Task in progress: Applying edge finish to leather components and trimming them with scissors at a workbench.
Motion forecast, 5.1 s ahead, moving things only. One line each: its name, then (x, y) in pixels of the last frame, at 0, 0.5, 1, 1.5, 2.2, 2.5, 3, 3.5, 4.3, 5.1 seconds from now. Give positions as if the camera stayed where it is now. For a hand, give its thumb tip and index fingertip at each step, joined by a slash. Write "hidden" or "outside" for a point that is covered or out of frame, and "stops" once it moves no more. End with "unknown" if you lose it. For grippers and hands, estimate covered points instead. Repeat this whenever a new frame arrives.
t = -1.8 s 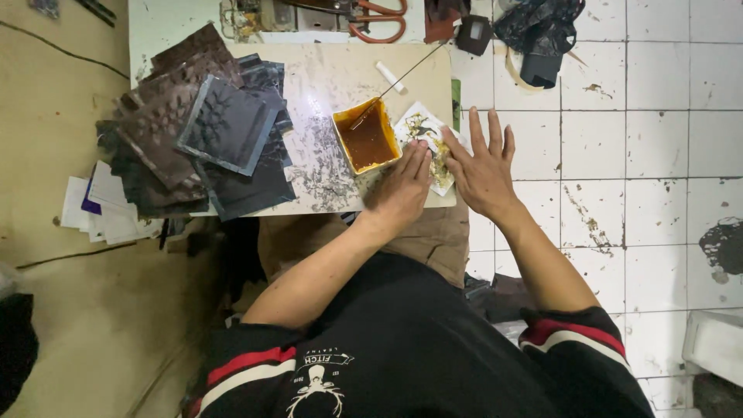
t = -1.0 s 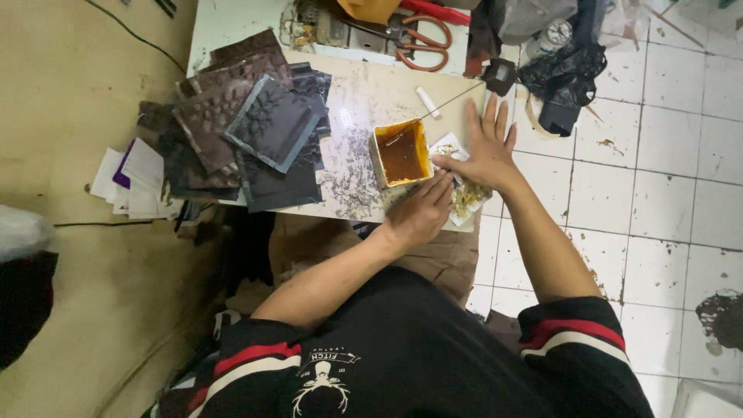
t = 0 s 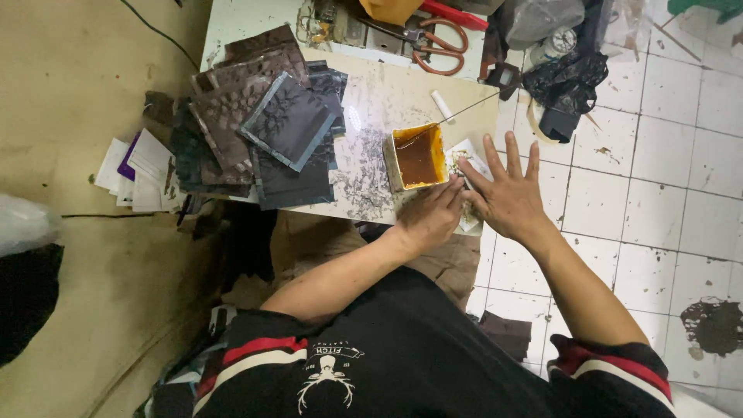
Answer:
square carton of amber glue: (417, 158) (417, 158) (417, 158) (417, 158) (417, 158) (417, 158) (393, 158) (400, 166) (398, 184) (400, 198)
left hand: (462, 211)/(464, 192) (460, 210)/(465, 186) (461, 209)/(465, 185) (456, 202)/(465, 172) (453, 214)/(468, 195) (433, 209)/(382, 153) (415, 204)/(391, 133) (414, 204)/(390, 137) (413, 220)/(402, 155) (405, 233)/(393, 162)
right hand: (460, 193)/(462, 163) (463, 187)/(478, 149) (490, 211)/(498, 181) (514, 178)/(464, 148) (504, 172)/(458, 136) (477, 183)/(455, 138) (412, 196)/(427, 142) (422, 208)/(444, 165) (414, 194)/(406, 170) (426, 188)/(411, 182)

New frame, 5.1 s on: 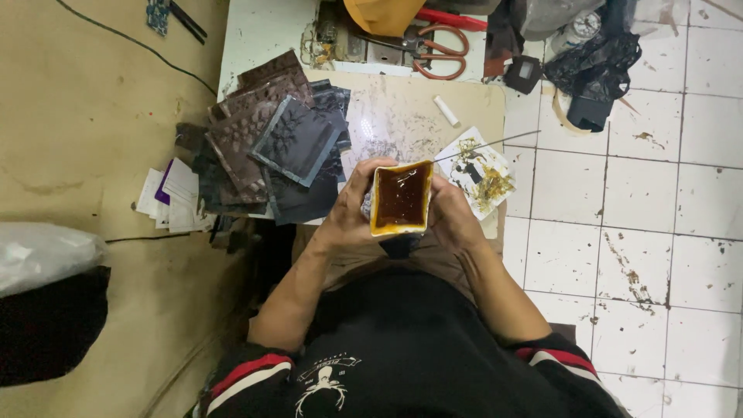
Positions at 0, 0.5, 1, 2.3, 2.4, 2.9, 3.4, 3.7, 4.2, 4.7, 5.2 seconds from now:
square carton of amber glue: (402, 199) (392, 192) (392, 198) (394, 202) (393, 205) (391, 203) (393, 205) (386, 199) (383, 203) (377, 195) (383, 201)
left hand: (406, 232)/(389, 163) (401, 231)/(381, 157) (402, 238)/(380, 167) (404, 238)/(381, 169) (403, 240)/(382, 171) (403, 240)/(380, 171) (401, 241)/(379, 170) (393, 237)/(370, 167) stops
right hand: (425, 186)/(412, 182) (423, 192)/(401, 173) (425, 184)/(405, 179) (420, 179)/(400, 179) (410, 181)/(400, 180) (411, 180)/(398, 182) (414, 204)/(398, 196) (408, 190)/(413, 207) (410, 203)/(398, 195) (414, 202)/(394, 189) (400, 194)/(398, 200)

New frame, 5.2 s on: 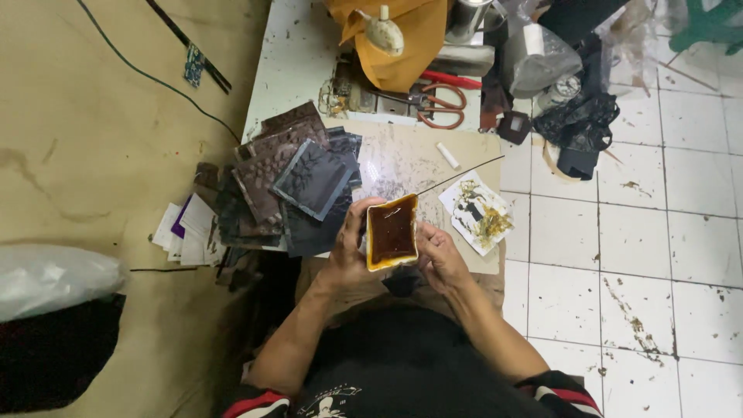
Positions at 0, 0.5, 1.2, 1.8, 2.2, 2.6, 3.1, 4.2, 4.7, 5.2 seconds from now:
square carton of amber glue: (391, 233) (393, 233) (392, 231) (391, 229) (390, 230) (382, 227) (399, 182) (412, 165) stops
left hand: (402, 266)/(379, 203) (405, 268)/(376, 204) (404, 262)/(373, 202) (406, 261)/(371, 200) (405, 262)/(371, 202) (404, 262)/(364, 201) (417, 222)/(384, 166) (421, 251)/(424, 235) (375, 223)/(387, 210) (413, 225)/(427, 214)
right hand: (407, 227)/(404, 233) (406, 237)/(393, 227) (405, 218)/(396, 226) (428, 206)/(391, 219) (401, 209)/(393, 216) (442, 207)/(409, 216) (462, 201)/(456, 214) (447, 246)/(398, 240) (490, 226)/(475, 215) (499, 200)/(503, 200)

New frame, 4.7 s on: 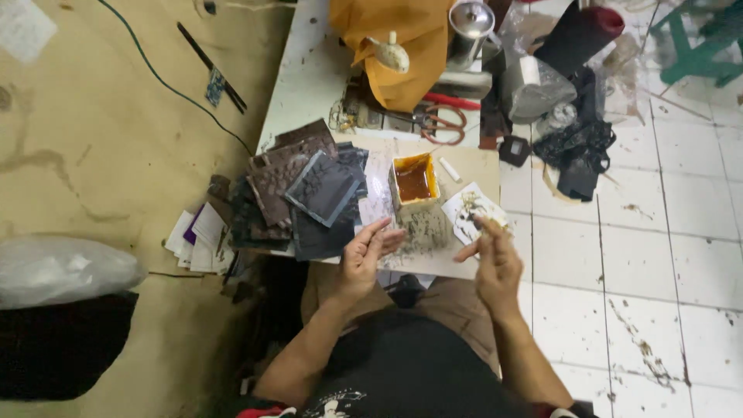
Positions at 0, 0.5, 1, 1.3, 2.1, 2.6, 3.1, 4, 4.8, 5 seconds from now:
square carton of amber glue: (414, 180) (414, 180) (414, 180) (414, 180) (411, 180) (446, 182) (471, 170) stops
glue-stained white card: (474, 214) (475, 228) (470, 129) (441, 124) stops
small white stick: (449, 168) (449, 168) (449, 168) (447, 158) hidden hidden (505, 171) (502, 220) (497, 211) (506, 211)
left hand: (379, 233)/(391, 221) (416, 236)/(429, 227) (431, 239)/(434, 247) (426, 243)/(438, 234) (400, 238)/(408, 232) (422, 225)/(421, 237) (451, 214)/(447, 221) (455, 227)/(459, 220) (449, 220)/(458, 236) (456, 233)/(451, 249)
right hand: (488, 235)/(473, 225) (498, 215)/(501, 215) (509, 105)/(491, 111) (445, 162)/(453, 153) (405, 218)/(439, 182) (428, 212)/(467, 187) (453, 203)/(496, 168) (499, 221)/(486, 232) (456, 230)/(479, 213) (451, 238)/(487, 205)

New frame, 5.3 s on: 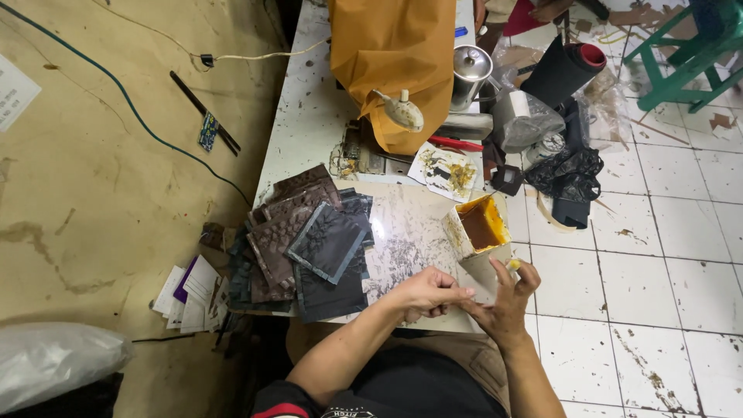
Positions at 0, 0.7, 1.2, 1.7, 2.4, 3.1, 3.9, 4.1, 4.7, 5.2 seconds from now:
small white stick: (513, 267) (512, 270) (539, 266) (525, 264) (520, 270) (470, 259) (464, 264) (464, 264) (463, 266) (456, 260)
left hand: (474, 292)/(455, 303) (463, 309)/(471, 310) (458, 297)/(475, 296) (462, 306)/(460, 304) (430, 275)/(439, 260) (443, 186)/(441, 177) (451, 189)/(446, 189) (450, 200)/(451, 191) (455, 184)/(450, 193) (434, 201)/(438, 197)
right hand: (460, 291)/(495, 259) (456, 304)/(490, 263) (476, 303)/(516, 258) (465, 302)/(507, 258) (479, 281)/(499, 266) (446, 272)/(453, 261) (447, 277)/(449, 267) (447, 276)/(449, 267) (446, 278)/(448, 268) (452, 280)/(443, 260)

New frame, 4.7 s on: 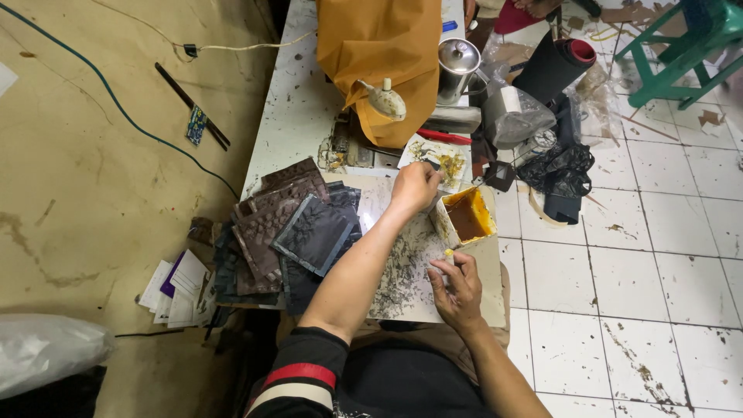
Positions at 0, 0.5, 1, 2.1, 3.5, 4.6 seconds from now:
small white stick: (449, 258) (442, 253) (413, 248) (413, 248) (413, 248) hidden
left hand: (442, 177)/(437, 186) (420, 193)/(425, 190) (391, 235)/(393, 250) (435, 256)/(443, 247) (406, 255)/(423, 275) (435, 281)/(450, 260)
right hand: (432, 270)/(433, 260) (438, 272)/(429, 253) (448, 271)/(418, 237) (435, 251)/(407, 227) (412, 255)/(391, 234) (436, 270)/(399, 232)

